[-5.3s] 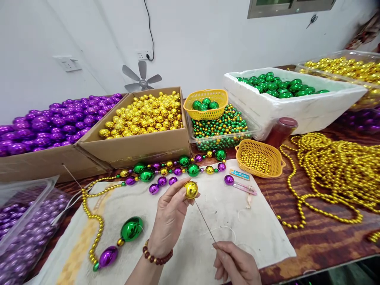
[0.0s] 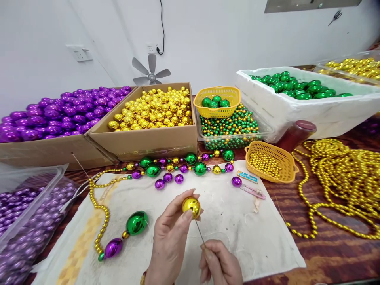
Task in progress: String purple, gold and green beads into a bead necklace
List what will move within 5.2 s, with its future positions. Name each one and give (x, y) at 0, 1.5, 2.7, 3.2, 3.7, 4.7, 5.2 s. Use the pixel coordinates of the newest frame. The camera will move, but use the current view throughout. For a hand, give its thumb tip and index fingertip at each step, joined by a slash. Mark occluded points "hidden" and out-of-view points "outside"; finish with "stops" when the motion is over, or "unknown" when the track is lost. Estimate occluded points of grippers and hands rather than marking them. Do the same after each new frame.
long beading needle: hidden (203, 197) hidden hidden (211, 208) (209, 209) (236, 209)
large gold bead: (191, 208) (206, 216) hidden hidden (217, 228) (213, 220) (240, 234)
small green bead: hidden hidden hidden hidden (201, 177) (207, 199) (238, 223)
left hand: (188, 211)/(190, 194) (207, 219)/(205, 204) (221, 129)/(219, 126) (225, 125)/(223, 123) (198, 176)/(204, 174) (206, 194)/(211, 193) (241, 187)/(242, 179)

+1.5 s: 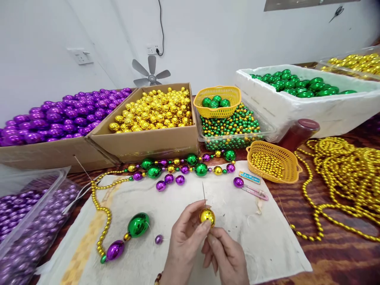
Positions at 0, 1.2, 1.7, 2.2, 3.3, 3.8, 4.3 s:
long beading needle: (204, 198) hidden hidden (213, 209) (210, 210) (239, 211) (232, 204)
large gold bead: (207, 218) hidden hidden (219, 230) (215, 221) (242, 236) (239, 232)
small green bead: hidden hidden hidden (202, 177) (208, 200) (240, 225) (236, 219)
large purple bead: (239, 183) (239, 183) (239, 183) (239, 183) (239, 183) (242, 182) (223, 179)
left hand: (209, 221)/(207, 205) (222, 129)/(220, 126) (226, 125)/(223, 123) (199, 177)/(205, 175) (208, 195)/(212, 194) (242, 187)/(244, 179) (229, 180)/(229, 173)

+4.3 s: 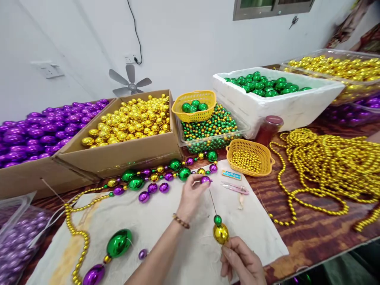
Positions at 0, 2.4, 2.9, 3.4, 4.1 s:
long beading needle: (214, 206) hidden hidden (184, 201) hidden
large gold bead: (221, 233) (200, 246) (197, 245) (195, 243) (192, 240)
small green bead: (218, 220) (197, 235) (195, 233) (193, 231) (200, 226)
large purple bead: (205, 181) (181, 216) (175, 213) (183, 215) (210, 214)
left hand: (209, 183)/(209, 175) (178, 221)/(181, 202) (174, 216)/(174, 202) (182, 213)/(182, 202) (209, 203)/(212, 211)
right hand: (227, 244)/(224, 258) (205, 253)/(202, 267) unknown

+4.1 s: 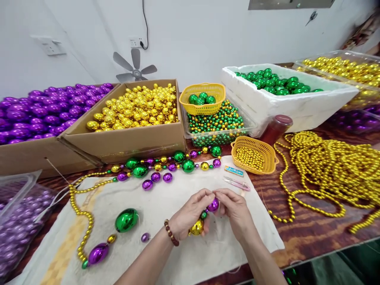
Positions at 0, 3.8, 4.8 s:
large gold bead: (197, 226) (159, 220) (159, 220)
large purple bead: (213, 204) hidden (179, 216)
left hand: (214, 194)/(215, 201) (196, 178)/(200, 180) (203, 108)/(205, 110)

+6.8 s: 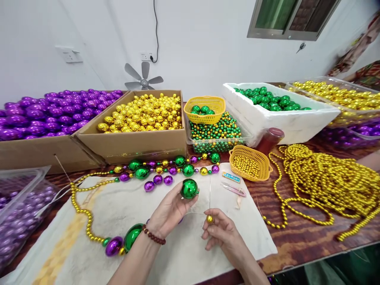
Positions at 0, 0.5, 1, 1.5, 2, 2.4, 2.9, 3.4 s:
long beading needle: (210, 196) (218, 201) (208, 205) (200, 203) (192, 208) (193, 209) (199, 219) (194, 190)
large green bead: (189, 189) (191, 194) (189, 193) (176, 182) (178, 179) (178, 179) (192, 198) (198, 208)
left hand: (184, 185)/(189, 182) (195, 200)/(192, 184) (191, 199)/(190, 183) (172, 181)/(172, 170) (172, 177)/(173, 166) (172, 177)/(174, 166) (189, 203)/(186, 186) (195, 209)/(193, 193)
right hand: (208, 229)/(206, 214) (212, 215)/(205, 216) (210, 222)/(203, 222) (206, 228)/(198, 219) (203, 233)/(195, 223) (204, 233)/(195, 224) (202, 230)/(194, 229) (202, 228)/(196, 238)

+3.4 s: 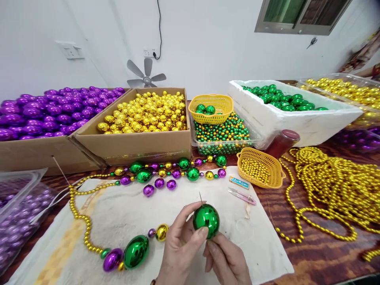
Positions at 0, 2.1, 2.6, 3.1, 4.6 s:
long beading needle: (201, 198) (235, 201) (233, 199) (231, 198) (233, 249)
large green bead: (206, 221) (236, 223) (234, 220) (232, 220) (219, 230)
right hand: (210, 244)/(203, 255) (239, 237)/(237, 245) (240, 236)/(239, 245) (238, 235)/(237, 244) (236, 249)/(232, 258)

